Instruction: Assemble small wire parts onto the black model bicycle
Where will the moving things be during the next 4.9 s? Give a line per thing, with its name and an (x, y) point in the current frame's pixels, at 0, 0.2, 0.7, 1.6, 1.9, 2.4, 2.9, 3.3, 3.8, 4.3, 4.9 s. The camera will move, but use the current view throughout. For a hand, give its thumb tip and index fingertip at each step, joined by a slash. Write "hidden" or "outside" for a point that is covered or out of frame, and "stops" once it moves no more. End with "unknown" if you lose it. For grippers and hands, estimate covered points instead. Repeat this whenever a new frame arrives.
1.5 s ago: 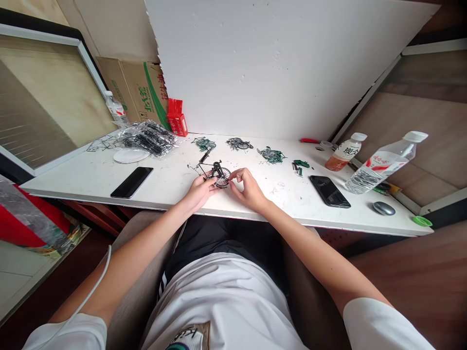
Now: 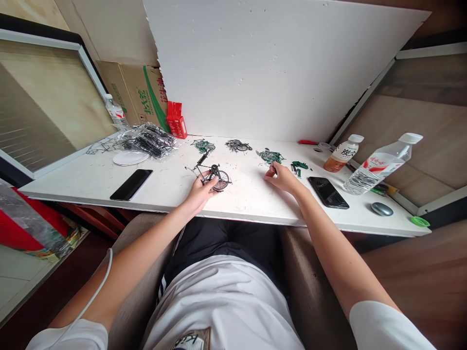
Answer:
small thin screwdriver: hidden hidden hidden hidden hidden hidden (250, 168) (245, 172) (244, 174) (244, 176) (242, 179)
left hand: (220, 176)/(212, 172) (218, 176)/(209, 171) (217, 176)/(209, 171) (216, 176)/(211, 173) (212, 174)/(211, 174) (214, 174)/(211, 175) (220, 178)/(211, 170) (222, 180)/(213, 170) (224, 181)/(213, 170) (228, 192)/(213, 170) (227, 191)/(214, 171)
right hand: (266, 178)/(274, 173) (254, 177)/(259, 174) (239, 187)/(241, 187) (234, 188)/(237, 189) (221, 209)/(228, 200) (222, 213)/(218, 218) (233, 173)/(250, 174) (230, 180)/(245, 177) (229, 181)/(244, 179) (228, 181)/(246, 180) (227, 184)/(245, 182)

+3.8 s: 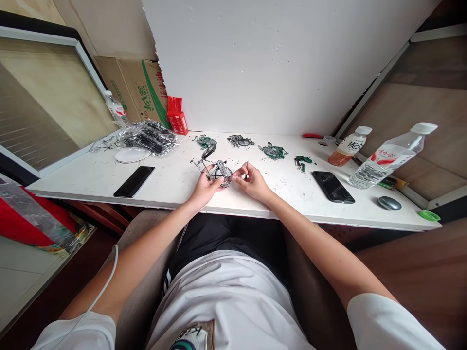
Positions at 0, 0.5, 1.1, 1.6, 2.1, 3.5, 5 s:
small thin screwdriver: (246, 169) (246, 171) (245, 174) (243, 176) (281, 156) (246, 167) (245, 171)
left hand: (226, 177)/(215, 166) (231, 187)/(215, 166) stops
right hand: (231, 177)/(246, 174) (230, 177)/(248, 176) (230, 179)/(247, 178) (229, 180)/(246, 180) (264, 163)/(278, 159) (231, 176)/(246, 172) (228, 180)/(245, 175)

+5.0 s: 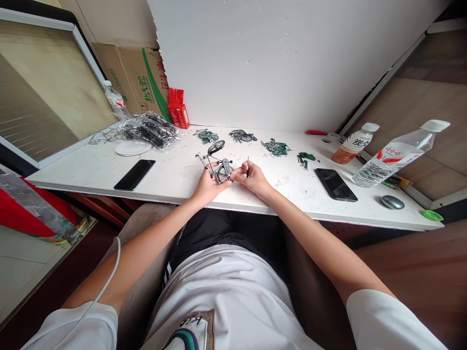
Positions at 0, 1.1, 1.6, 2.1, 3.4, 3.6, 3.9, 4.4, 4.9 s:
small thin screwdriver: (247, 166) (249, 163) (253, 161) (247, 159) (242, 175) stops
right hand: (230, 175)/(247, 170) (237, 165)/(248, 170) (247, 161)/(242, 154) (252, 160)/(244, 161) (239, 171)/(236, 173) stops

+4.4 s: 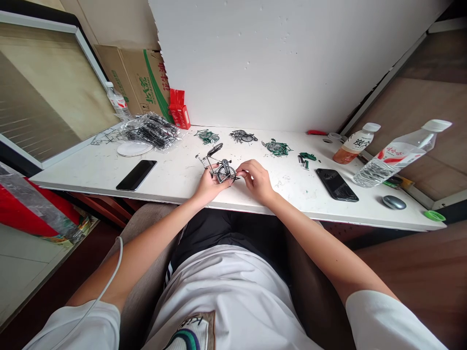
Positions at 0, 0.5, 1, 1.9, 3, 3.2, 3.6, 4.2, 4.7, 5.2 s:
right hand: (239, 171)/(237, 173) (236, 172)/(237, 172) (237, 172)/(237, 172) (233, 179)/(243, 179) (240, 174)/(241, 174) stops

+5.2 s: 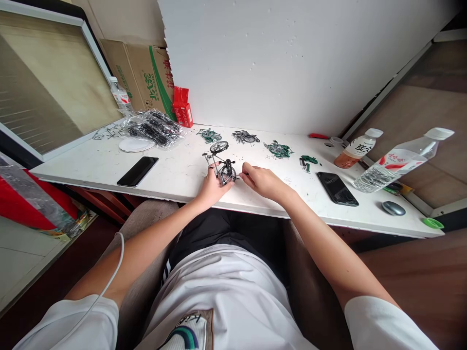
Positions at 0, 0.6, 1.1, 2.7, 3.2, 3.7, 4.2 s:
black model bicycle: (222, 166) (223, 166) (223, 166) (238, 160) (236, 161) (237, 163) (235, 165)
small thin screwdriver: (242, 176) (242, 176) (242, 176) (261, 159) (261, 158) (258, 160) (257, 159)
left hand: (234, 183)/(221, 165) (235, 183)/(221, 165) (234, 185)/(222, 164) (155, 174)/(147, 169) unknown
right hand: (241, 175)/(245, 177) (242, 175)/(243, 175) (240, 175)/(244, 177) (243, 168)/(258, 168) (243, 168)/(258, 168) (241, 168)/(256, 168) (242, 167)/(254, 169)

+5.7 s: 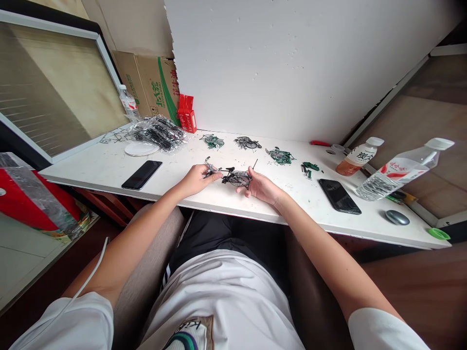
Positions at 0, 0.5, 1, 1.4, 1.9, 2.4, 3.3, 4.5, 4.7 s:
black model bicycle: (229, 177) (223, 176) (222, 176) (222, 176) (224, 175) (224, 176) (228, 173) (242, 164) (231, 174)
small thin screwdriver: (253, 167) (258, 165) (259, 164) (257, 165) (262, 162) (260, 163) (264, 163) (266, 166) hidden
left hand: (225, 174)/(221, 176) (224, 175)/(223, 171) (222, 174)/(223, 171) (223, 174)/(224, 171) (221, 172)/(222, 169) (221, 173)/(223, 168) (221, 172)/(225, 167) (226, 175)/(224, 177) (235, 178)/(237, 182)
right hand: (249, 167)/(242, 177) (241, 177)/(253, 177) (242, 177)/(254, 176) (241, 179)/(253, 177) (246, 172)/(256, 174) (242, 177)/(254, 175) (245, 171)/(259, 172) (250, 168)/(266, 172) (238, 181)/(249, 183)

